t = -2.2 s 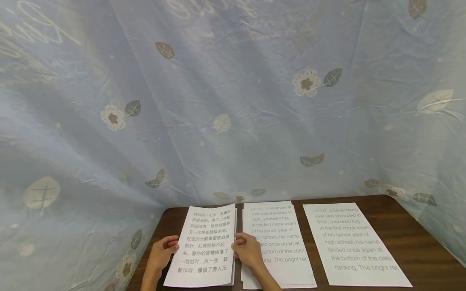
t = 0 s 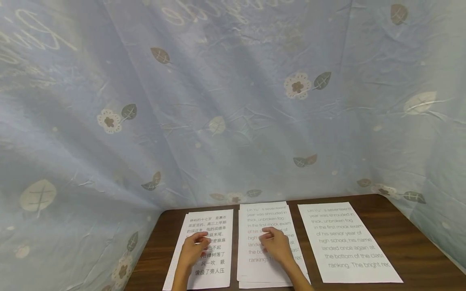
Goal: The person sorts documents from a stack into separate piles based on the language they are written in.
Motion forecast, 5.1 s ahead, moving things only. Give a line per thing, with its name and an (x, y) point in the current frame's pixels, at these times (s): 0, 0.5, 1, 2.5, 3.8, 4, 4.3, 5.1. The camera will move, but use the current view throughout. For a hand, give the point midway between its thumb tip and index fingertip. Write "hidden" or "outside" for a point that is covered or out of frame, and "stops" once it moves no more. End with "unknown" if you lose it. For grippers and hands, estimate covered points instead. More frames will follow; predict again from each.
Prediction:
sheet with English text: (269, 240) (269, 240) (269, 240) (270, 240) (269, 234) (269, 233) (273, 233) (293, 232)
left hand: (209, 235) (224, 233) (233, 232) (241, 236) (240, 232) (241, 232) (244, 233) (263, 232)
right hand: (260, 233) (273, 232) (284, 231) (295, 237) (293, 231) (294, 230) (298, 229) (319, 229)

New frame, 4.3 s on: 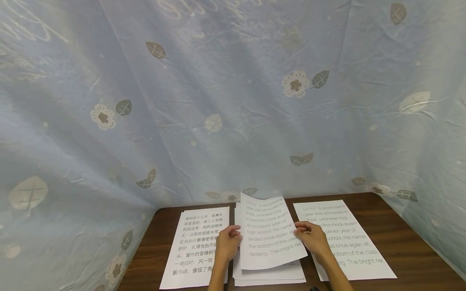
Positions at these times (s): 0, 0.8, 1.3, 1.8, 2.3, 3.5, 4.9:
sheet with English text: (269, 231) (288, 230) (305, 230) (317, 233) (329, 233) (343, 238) (341, 237)
left hand: (240, 231) (259, 230) (274, 231) (287, 232) (298, 234) (312, 238) (311, 238)
right hand: (294, 227) (314, 227) (329, 229) (342, 232) (355, 233) (369, 238) (370, 232)

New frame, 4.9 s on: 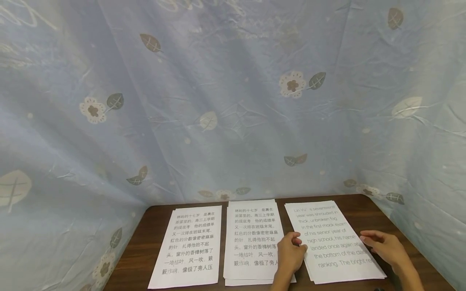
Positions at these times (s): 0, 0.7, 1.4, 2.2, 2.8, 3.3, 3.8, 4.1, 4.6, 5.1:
left hand: (303, 239) (302, 237) (280, 237) (257, 235) (236, 232) (228, 232) stops
right hand: (359, 234) (353, 234) (330, 230) (294, 231) (279, 229) (283, 230) (283, 235) (282, 236) (282, 235) (279, 234)

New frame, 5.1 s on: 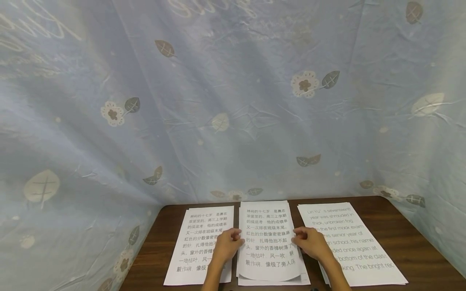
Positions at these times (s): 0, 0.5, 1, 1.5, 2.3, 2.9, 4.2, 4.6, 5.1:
sheet with Chinese text: (268, 240) (267, 238) (259, 236) (248, 237) (230, 239) (218, 241) (205, 242) stops
left hand: (242, 235) (240, 232) (231, 231) (219, 233) (201, 237) (191, 239) (177, 241) stops
right hand: (292, 235) (291, 233) (285, 233) (276, 235) (258, 237) (245, 239) (230, 240) stops

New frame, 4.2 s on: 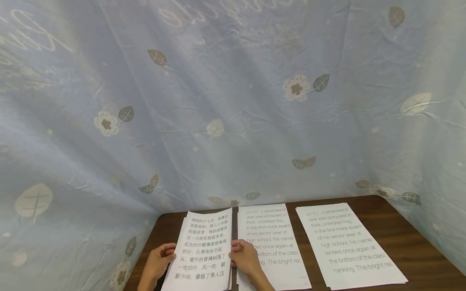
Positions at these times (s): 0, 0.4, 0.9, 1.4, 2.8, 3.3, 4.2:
left hand: (176, 250) (175, 250) (176, 250) (176, 250) (192, 242) (207, 240) (232, 236)
right hand: (229, 247) (229, 246) (229, 246) (229, 246) (254, 241) (270, 240) (294, 233)

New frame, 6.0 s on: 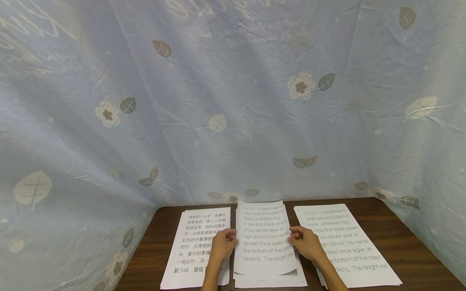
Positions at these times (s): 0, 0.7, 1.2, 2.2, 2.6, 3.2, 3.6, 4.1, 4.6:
sheet with English text: (265, 238) (266, 236) (271, 236) (295, 238) (305, 239) (318, 241) (330, 242) (338, 243) (343, 243)
left hand: (237, 235) (239, 234) (245, 235) (268, 237) (278, 238) (291, 241) (301, 243) (309, 244) (313, 245)
right hand: (288, 234) (289, 232) (294, 231) (318, 233) (328, 234) (343, 236) (354, 238) (361, 238) (368, 238)

